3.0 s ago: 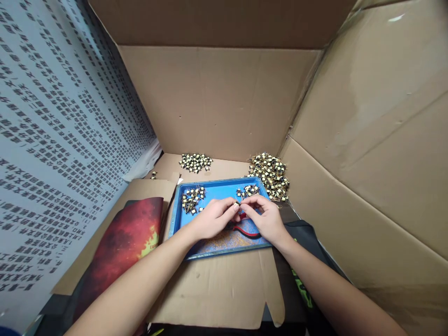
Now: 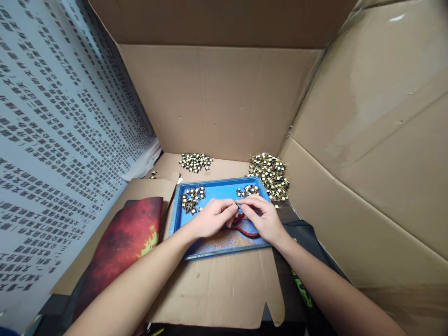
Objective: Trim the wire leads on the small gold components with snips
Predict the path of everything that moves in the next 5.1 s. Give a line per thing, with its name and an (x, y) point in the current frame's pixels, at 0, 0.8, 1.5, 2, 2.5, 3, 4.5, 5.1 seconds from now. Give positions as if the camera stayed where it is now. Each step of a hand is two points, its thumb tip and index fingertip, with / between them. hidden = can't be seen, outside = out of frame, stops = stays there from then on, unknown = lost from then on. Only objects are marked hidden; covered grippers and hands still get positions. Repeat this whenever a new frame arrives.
right hand: (242, 206)/(236, 204) (242, 207)/(242, 213) (241, 210)/(236, 205) (240, 209)/(236, 207) (242, 207)/(240, 210) (243, 209)/(244, 214) stops

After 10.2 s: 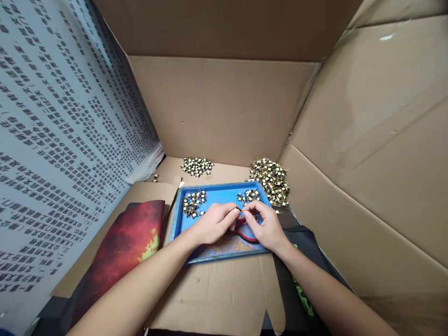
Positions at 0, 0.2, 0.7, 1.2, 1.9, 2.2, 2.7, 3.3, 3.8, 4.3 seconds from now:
red-handled snips: (241, 229) (241, 229) (239, 230) (252, 205) (246, 209) (246, 207) (245, 207) (259, 198) (245, 205) (247, 207)
small gold and black component: (238, 209) (230, 198) (231, 198) (224, 192) (227, 194) (227, 196) (231, 200) (234, 207) (229, 199) (230, 203)
left hand: (241, 210)/(235, 226) (233, 200)/(233, 214) (234, 201)/(234, 213) (225, 194)/(229, 201) (229, 197)/(231, 206) (229, 197)/(232, 206) (233, 202)/(233, 212) (235, 209)/(234, 221) (231, 202)/(236, 200) (238, 206)/(232, 208)
right hand: (245, 212)/(244, 216) (241, 220)/(240, 219) (237, 235)/(236, 228) (253, 200)/(245, 202) (243, 209)/(237, 208) (243, 209)/(237, 209) (244, 208)/(237, 209) (256, 197)/(250, 198) (247, 209)/(241, 206) (244, 212)/(239, 206)

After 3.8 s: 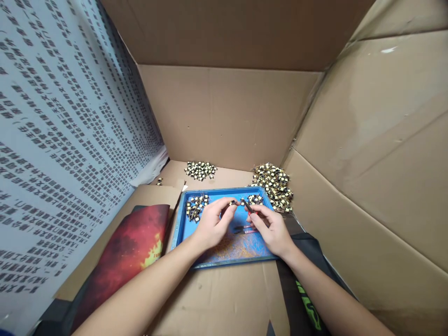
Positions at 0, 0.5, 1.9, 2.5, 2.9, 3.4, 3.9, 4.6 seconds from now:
small gold and black component: (233, 203) (234, 208) (244, 225) (237, 215) (238, 216) (237, 211) (237, 211) (234, 207)
left hand: (235, 207)/(240, 205) (242, 211)/(235, 213) (248, 231)/(245, 242) (241, 218)/(240, 228) (241, 219)/(239, 230) (240, 214)/(240, 222) (239, 214)/(240, 221) (236, 208)/(235, 217)
right hand: (250, 214)/(245, 211) (248, 217)/(243, 211) (249, 220)/(247, 220) (245, 219)/(240, 223) (244, 223)/(240, 229) (244, 219)/(238, 223) (248, 212)/(244, 218) (245, 218)/(238, 212)

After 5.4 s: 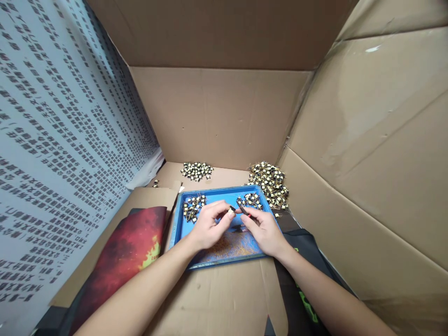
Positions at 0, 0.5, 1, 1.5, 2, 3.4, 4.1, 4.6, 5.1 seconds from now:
red-handled snips: (248, 215) (248, 215) (248, 214) (249, 214) hidden (248, 238) stops
small gold and black component: (232, 211) (241, 219) (231, 205) (233, 209) (224, 200) (241, 218) stops
left hand: (235, 212)/(227, 224) (242, 222)/(238, 232) (233, 207)/(232, 216) (235, 211)/(236, 218) (224, 205)/(228, 205) (242, 223)/(242, 225) (242, 225)/(239, 230) stops

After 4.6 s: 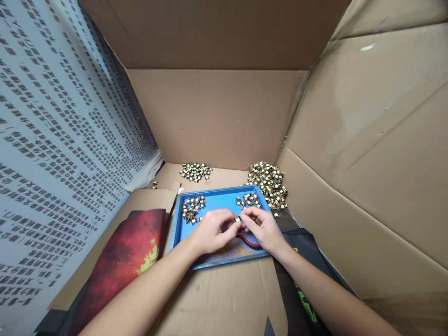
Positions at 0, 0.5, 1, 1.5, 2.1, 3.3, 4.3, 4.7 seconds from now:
small gold and black component: (238, 220) (238, 221) (239, 225) (239, 226) stops
left hand: (240, 224)/(236, 231) (242, 227)/(237, 232) (242, 230)/(237, 235) (241, 232)/(239, 235) (241, 232)/(240, 235) stops
right hand: (241, 216)/(241, 222) (239, 216)/(241, 222) (238, 219)/(241, 223) (238, 221)/(240, 225) (238, 222)/(240, 225) stops

